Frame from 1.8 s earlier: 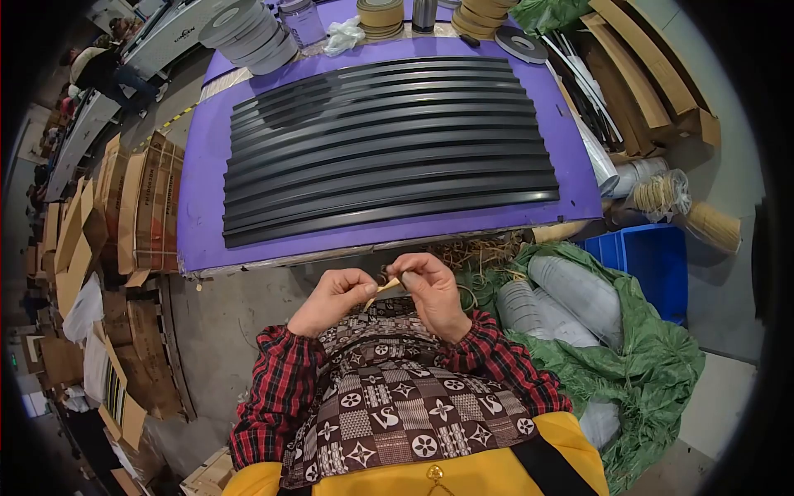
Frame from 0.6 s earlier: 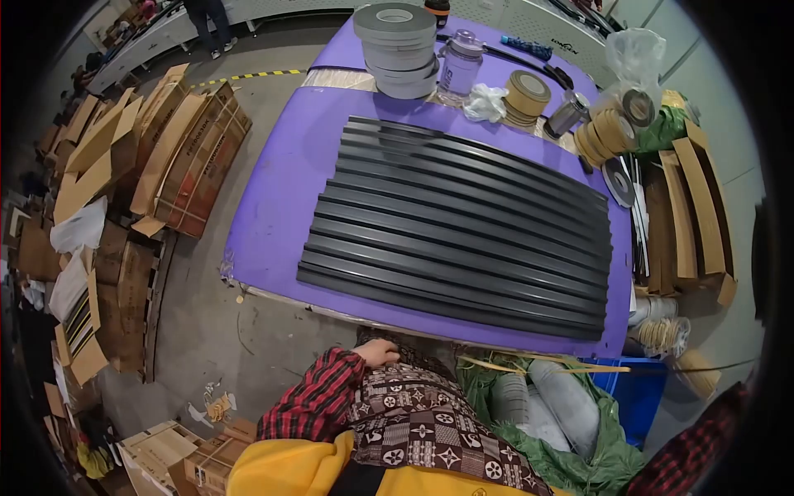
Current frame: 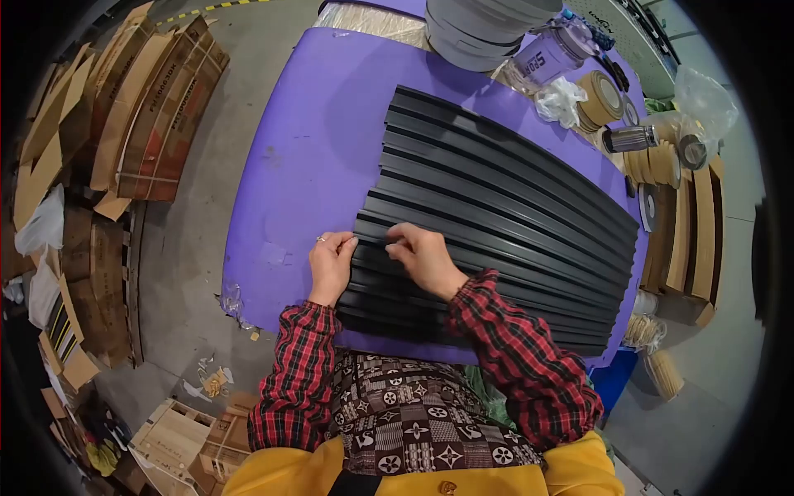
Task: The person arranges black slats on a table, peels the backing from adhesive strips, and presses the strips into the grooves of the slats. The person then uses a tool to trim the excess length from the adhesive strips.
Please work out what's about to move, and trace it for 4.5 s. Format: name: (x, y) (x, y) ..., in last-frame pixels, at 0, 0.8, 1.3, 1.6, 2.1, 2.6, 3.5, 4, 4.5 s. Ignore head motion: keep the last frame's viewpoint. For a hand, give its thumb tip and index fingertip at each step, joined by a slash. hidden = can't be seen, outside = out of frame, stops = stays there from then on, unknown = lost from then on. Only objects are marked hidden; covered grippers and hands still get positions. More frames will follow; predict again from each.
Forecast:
black adhesive strip with tan backing: (375, 239) (381, 241) (518, 281) (532, 289) (530, 285) (573, 304) (560, 309) (629, 352) (628, 340)
left hand: (352, 240)/(349, 238) (354, 237)/(350, 236) (346, 237)/(345, 236) (347, 235)/(346, 236) (340, 234)/(338, 234) (351, 236)/(348, 238) (525, 333)/(524, 331) (623, 363)/(627, 344) (615, 363)/(616, 354)
right hand: (392, 245)/(390, 233) (405, 261)/(402, 245) (569, 301)/(568, 294) (564, 297)/(564, 298) (559, 292)/(560, 293) (595, 328)/(596, 321) (569, 311)/(572, 315) (673, 386)/(672, 387) (634, 333)/(632, 328)

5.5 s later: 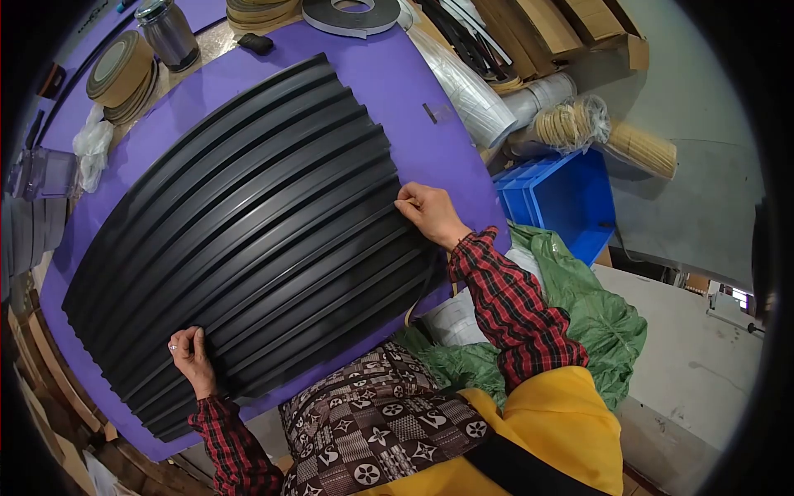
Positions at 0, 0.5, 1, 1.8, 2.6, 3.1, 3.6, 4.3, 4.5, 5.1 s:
black adhesive strip with tan backing: (372, 216) (416, 202) (440, 255) (468, 238) (451, 269) (132, 373) (111, 391) (114, 386) (130, 372) (169, 370)
left hand: (198, 331)/(197, 332) (398, 203)/(398, 196) (405, 202)/(403, 197) (426, 205)/(425, 192) (272, 248)/(285, 252) (110, 395)/(110, 391) (112, 395)/(112, 391) (110, 392)/(113, 391) stops
right hand: (398, 204)/(405, 199) (426, 186)/(425, 179) (433, 187)/(426, 173) (482, 184)/(475, 172) (743, 320)/(745, 321) (80, 351)/(62, 332) (112, 392)/(113, 389) (124, 392)/(117, 384) (167, 362)/(154, 355) (175, 374)/(186, 368)

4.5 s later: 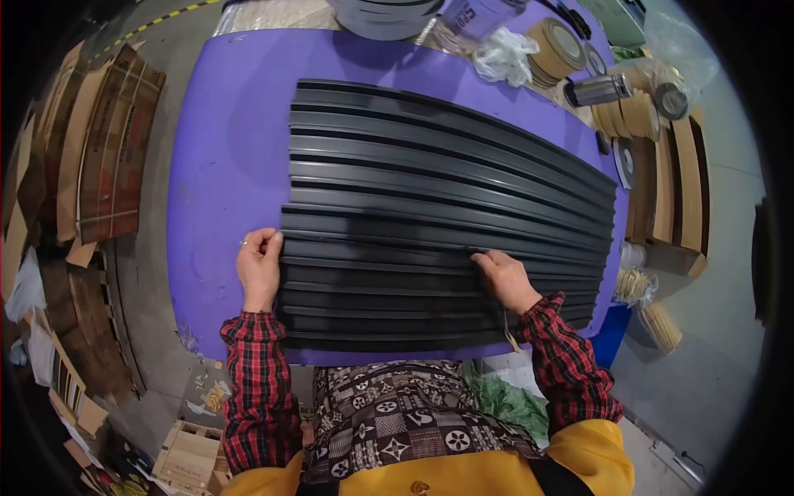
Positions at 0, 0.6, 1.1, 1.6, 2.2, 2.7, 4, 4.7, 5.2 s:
black adhesive strip with tan backing: (385, 243) (497, 284) (546, 310) (527, 305) (529, 336) (548, 302) (449, 250) (515, 256) (536, 261)
left hand: (277, 235)/(275, 235) (269, 234)/(269, 233) (267, 228)/(266, 229) (583, 356)/(570, 328) (575, 356)/(579, 353) (577, 369)/(579, 347) (280, 238)/(271, 227) (270, 231)/(263, 225) (478, 244)/(480, 236)
right hand: (481, 274)/(471, 258) (575, 297)/(565, 296) (669, 345)/(665, 341) (655, 345)/(654, 344) (553, 315)/(533, 307) (576, 311)/(569, 312) (544, 263)/(546, 265) (546, 259)/(548, 260) (547, 265)/(547, 257)

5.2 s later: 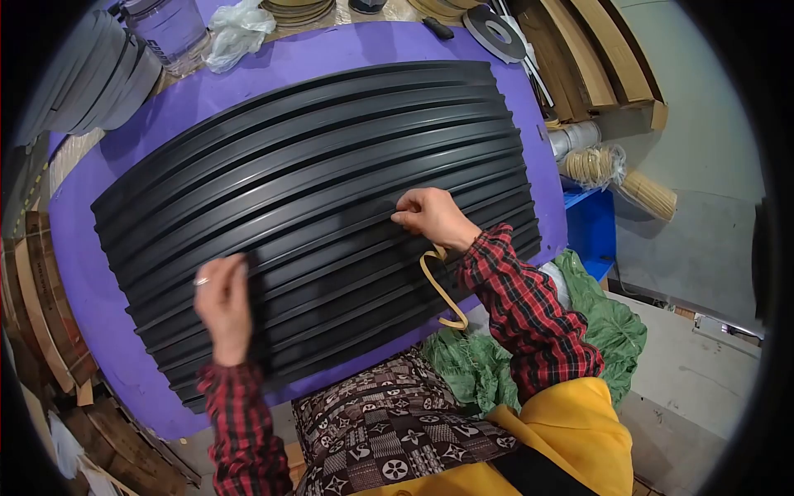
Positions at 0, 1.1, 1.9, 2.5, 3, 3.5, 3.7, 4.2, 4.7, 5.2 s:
black adhesive strip with tan backing: (360, 231) (574, 219) (499, 175) (518, 165) (529, 166) (597, 210) (613, 238) (617, 368) (621, 415) (576, 362)
left hand: (240, 267)/(237, 258) (599, 247)/(588, 220) (369, 212)/(365, 213) (470, 183)/(471, 176) (525, 167)/(523, 165) (590, 223)/(580, 231) (590, 261)/(580, 263) (522, 365)/(526, 360) (607, 415)/(611, 405) (421, 366)/(417, 369)
right hand: (398, 219)/(400, 207) (668, 226)/(668, 220) (528, 169)/(529, 170) (528, 166)/(530, 164) (533, 167)/(533, 163) (612, 189)/(611, 179) (631, 225)/(635, 219) (681, 365)/(682, 362) (633, 424)/(638, 420) (667, 345)/(668, 343)

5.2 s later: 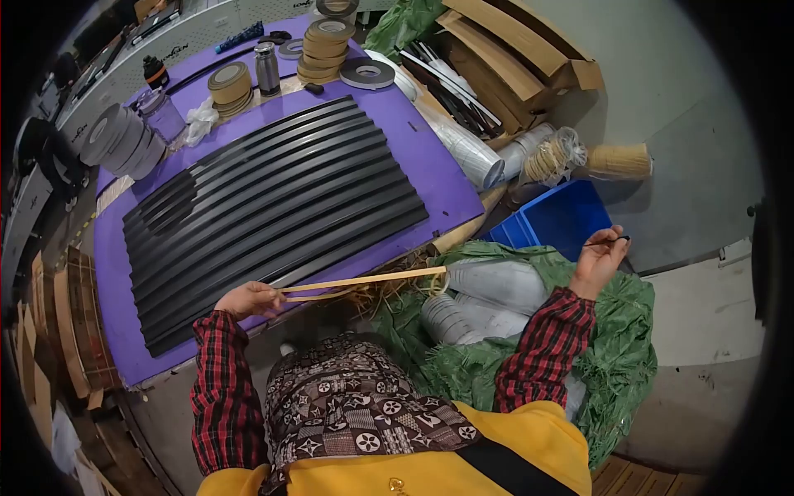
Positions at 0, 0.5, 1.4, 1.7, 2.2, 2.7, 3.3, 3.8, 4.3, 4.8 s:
black adhesive strip with tan backing: (428, 272) (490, 216) (131, 271) (130, 273) (142, 261) (182, 253) (184, 236) (178, 239) (160, 231) (211, 209)
thin, nearly empty tape roll: hidden hidden (221, 180) (220, 182) (253, 181) (253, 181) (253, 181) (253, 181) (250, 174) (325, 144)
left hand: (275, 292)/(279, 302) (328, 335)/(344, 314) (128, 277)/(129, 277) (128, 279)/(128, 277) (130, 275)/(131, 277) (133, 277)/(133, 278) stops
right hand: (625, 238)/(626, 236) (648, 94)/(646, 84) (130, 270)/(134, 270) (131, 271)/(135, 272) (154, 255)/(153, 249) (179, 204)/(175, 196) (232, 203)/(227, 199) (225, 201)/(232, 201) (217, 156)/(220, 159) (295, 138)/(293, 135)

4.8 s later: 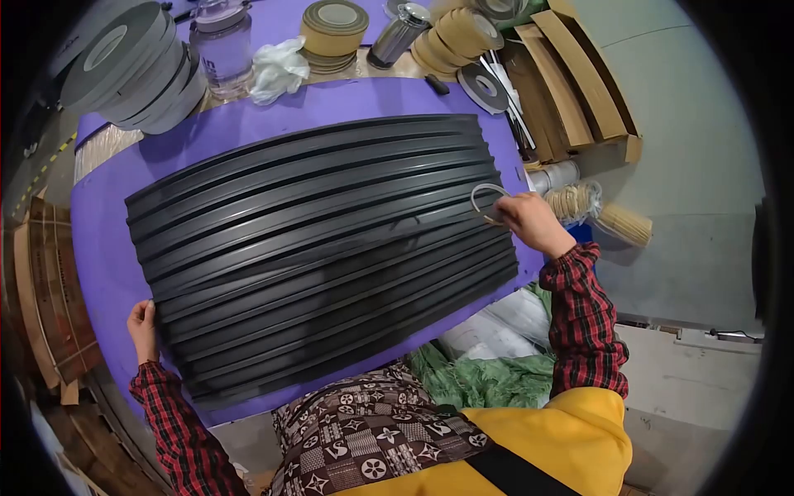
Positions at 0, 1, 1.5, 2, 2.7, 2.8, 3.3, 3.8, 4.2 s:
black adhesive strip with tan backing: (341, 252) (384, 365) (325, 345) (306, 349) (293, 356) (290, 356) (295, 353) (460, 303) (499, 286)
thin, nearly empty tape roll: (490, 203) (458, 342) (375, 356) (366, 350) (365, 350) (365, 350) (364, 349) (469, 257) (494, 286)
left hand: (150, 300)/(151, 301) (427, 382)/(459, 382) (338, 363)/(347, 350) (337, 348)/(346, 358) (328, 357)/(339, 368) (322, 357)/(334, 367) (310, 348)/(321, 349) (309, 314)/(314, 295) (322, 317)/(320, 285)
right hand: (503, 216)/(500, 209) (399, 338)/(384, 362) (394, 362)/(388, 357) (373, 362)/(371, 354) (347, 360)/(346, 359) (343, 362)/(345, 360) (377, 322)/(376, 317) (615, 282)/(612, 279) (642, 260)/(640, 257)

